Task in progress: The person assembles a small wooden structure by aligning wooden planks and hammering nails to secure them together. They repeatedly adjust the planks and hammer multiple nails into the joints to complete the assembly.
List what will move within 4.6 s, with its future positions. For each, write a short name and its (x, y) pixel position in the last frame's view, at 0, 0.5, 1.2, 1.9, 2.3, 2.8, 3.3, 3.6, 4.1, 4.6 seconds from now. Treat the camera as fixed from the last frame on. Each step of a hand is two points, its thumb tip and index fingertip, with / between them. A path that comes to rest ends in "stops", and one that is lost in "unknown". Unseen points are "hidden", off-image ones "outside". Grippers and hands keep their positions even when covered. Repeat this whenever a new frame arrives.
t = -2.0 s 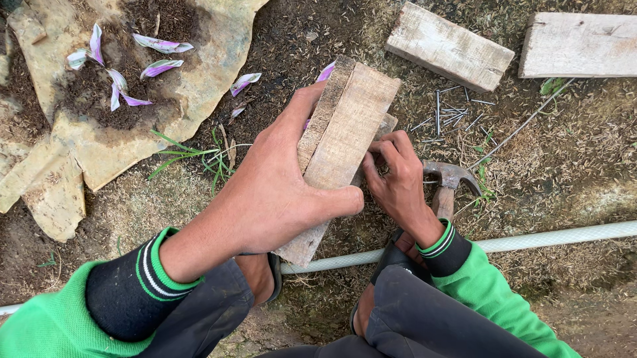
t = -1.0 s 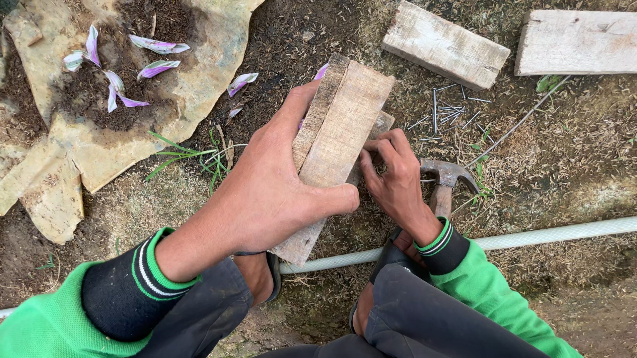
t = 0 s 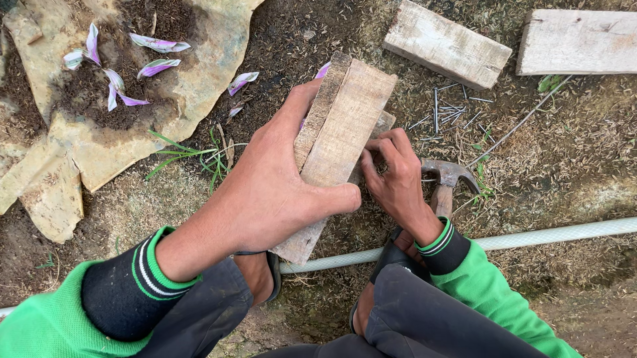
right hand: (363, 153)/(369, 146) (362, 154)/(370, 145) (361, 156)/(370, 140) (366, 153)/(371, 144) (376, 136)/(381, 133) (379, 128)/(386, 123) (378, 128)/(383, 121) (375, 130)/(381, 119) (376, 133)/(381, 124) (374, 132)/(378, 122)

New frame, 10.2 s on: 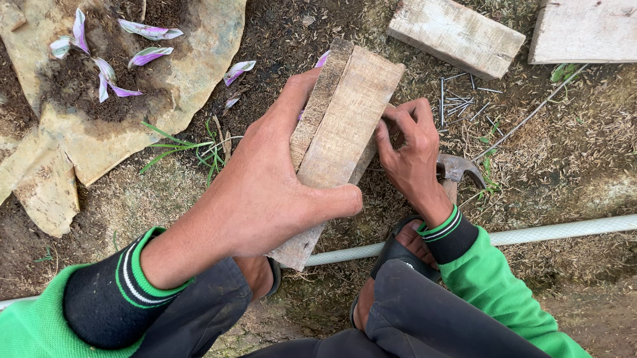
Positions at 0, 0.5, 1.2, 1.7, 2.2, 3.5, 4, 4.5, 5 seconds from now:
wooden plank assembly with end blocks: (334, 140) (335, 139) (330, 143) (327, 144) (321, 144) (327, 149) stops
left hand: (351, 197)/(331, 67) (351, 197)/(327, 67) (348, 199)/(323, 65) (350, 194)/(321, 70) (354, 180)/(305, 66) (359, 179)/(317, 75) (359, 182)/(320, 76) (358, 182)/(321, 78) (358, 184)/(305, 77)
right hand: (379, 123)/(383, 109) (381, 120)/(388, 115) (417, 132)/(407, 126) (382, 150)/(387, 129) (392, 153)/(382, 145) (368, 162)/(369, 155) (364, 169)/(368, 161) (369, 165)/(367, 158) (561, 142)/(565, 137)

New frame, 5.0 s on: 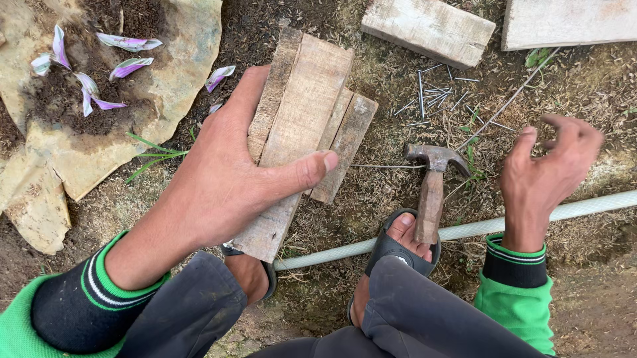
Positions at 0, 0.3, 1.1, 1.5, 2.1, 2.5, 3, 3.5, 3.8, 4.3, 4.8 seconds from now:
wooden plank assembly with end blocks: (302, 134) (305, 133) (307, 132) (420, 156) (609, 291) (623, 322) (621, 316) (636, 314) outside stops
claw hammer with wooden handle: (432, 184) (432, 184) (432, 184) (432, 184) (432, 184) (432, 184) (432, 184) (432, 184) (432, 184) (463, 178) (525, 255)
left hand: (331, 168)/(280, 70) (341, 180)/(266, 56) (236, 240)/(271, 100) (350, 154)/(367, 80) outside outside outside outside outside (508, 95)/(519, 96) (500, 83)/(498, 88)
right hand: (538, 131)/(541, 126) (379, 157)/(381, 142) (433, 198)/(480, 151) (632, 304)/outside outside outside outside outside outside (499, 220)/(521, 213) (548, 289)/(553, 282)

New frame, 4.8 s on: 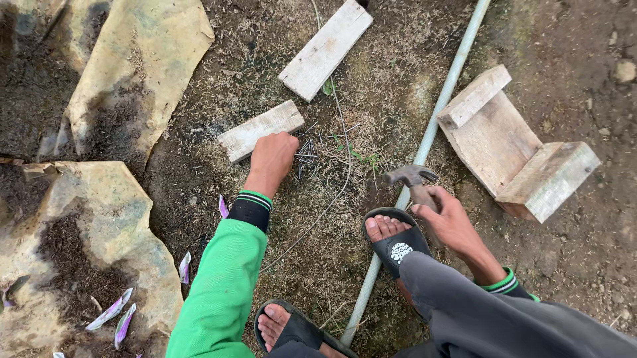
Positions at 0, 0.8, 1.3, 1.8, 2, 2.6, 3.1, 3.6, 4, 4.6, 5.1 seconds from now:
wooden plank assembly with end blocks: (508, 147) (508, 147) (508, 147) (508, 147) (508, 147) (505, 161) (505, 163) (511, 163) (509, 164) (504, 166) (502, 165)
claw hammer with wooden handle: (418, 190) (548, 270) (572, 283) (560, 296) (570, 291) (556, 283) stops
steel nail: hidden (438, 134) (560, 141) outside (629, 194) (617, 174) (632, 175) (631, 170) (629, 170) (633, 205) (632, 208)
left hand: (285, 149)/(287, 150) (437, 127)/(446, 133) (561, 150)/(558, 155) outside (634, 199)/(628, 202) (619, 179)/(618, 178) (631, 181)/(636, 179) (631, 176)/(634, 172) (629, 176)/(634, 173) (628, 207)/(631, 205) (627, 207)/(632, 206)
right hand: (415, 207)/(419, 198) (531, 287)/(533, 284) (576, 291)/(573, 285) (562, 299)/(567, 299) (580, 287)/(597, 287) (551, 220)/(613, 209) (547, 219)/(605, 210) (556, 218)/(608, 214) (551, 220)/(606, 213) (541, 220)/(596, 214) (540, 218)/(595, 214)

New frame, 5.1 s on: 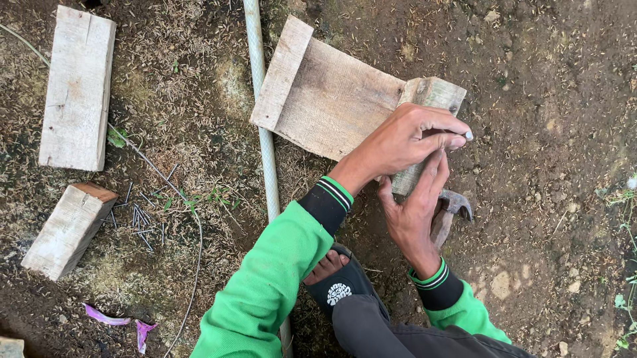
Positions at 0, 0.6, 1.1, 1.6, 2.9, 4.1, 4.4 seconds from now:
steel nail: (467, 136) (466, 140) (460, 154) (459, 160) (469, 144) (469, 139) (466, 137)
left hand: (458, 140)/(470, 131) (449, 148)/(462, 134) (433, 163)/(453, 144) (435, 162)/(454, 149) (434, 151)/(461, 135) (436, 148)/(462, 128) (432, 146)/(459, 129)
right hand: (382, 178)/(440, 149) (380, 181)/(439, 148) (382, 190)/(438, 158) (381, 191)/(442, 154) (393, 194)/(458, 128) (393, 192)/(452, 123) (405, 201)/(461, 141)

